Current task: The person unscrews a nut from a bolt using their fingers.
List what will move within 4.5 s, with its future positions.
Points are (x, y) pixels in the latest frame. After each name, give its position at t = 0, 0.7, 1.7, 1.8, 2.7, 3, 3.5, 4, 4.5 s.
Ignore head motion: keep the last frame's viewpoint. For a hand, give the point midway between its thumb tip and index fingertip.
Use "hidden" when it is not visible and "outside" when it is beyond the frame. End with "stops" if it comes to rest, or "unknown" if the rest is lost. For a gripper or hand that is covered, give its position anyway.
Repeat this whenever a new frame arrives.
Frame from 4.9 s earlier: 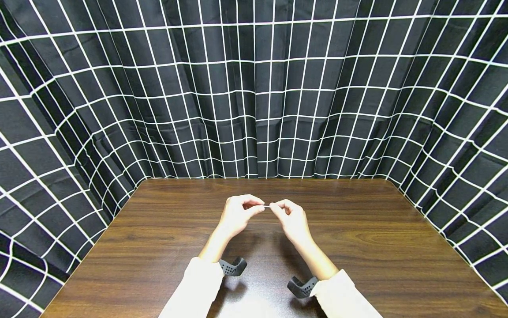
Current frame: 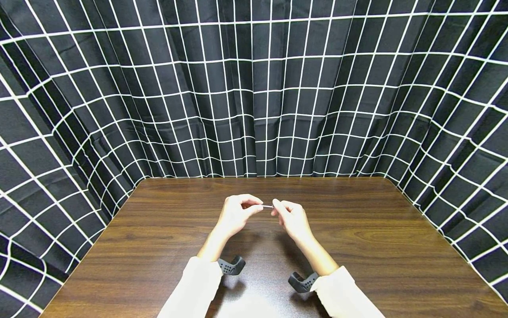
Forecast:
silver metal bolt: (267, 206) (266, 206) (264, 206) (264, 206) (258, 217) (258, 221) (257, 227) stops
small metal nut: (274, 208) (272, 207) (271, 207) (271, 207) (271, 219) (273, 223) (275, 228) stops
left hand: (267, 206) (267, 206) (265, 206) (265, 206) (259, 216) (259, 220) (259, 226) stops
right hand: (279, 209) (276, 209) (275, 209) (275, 209) (276, 221) (277, 225) (279, 230) stops

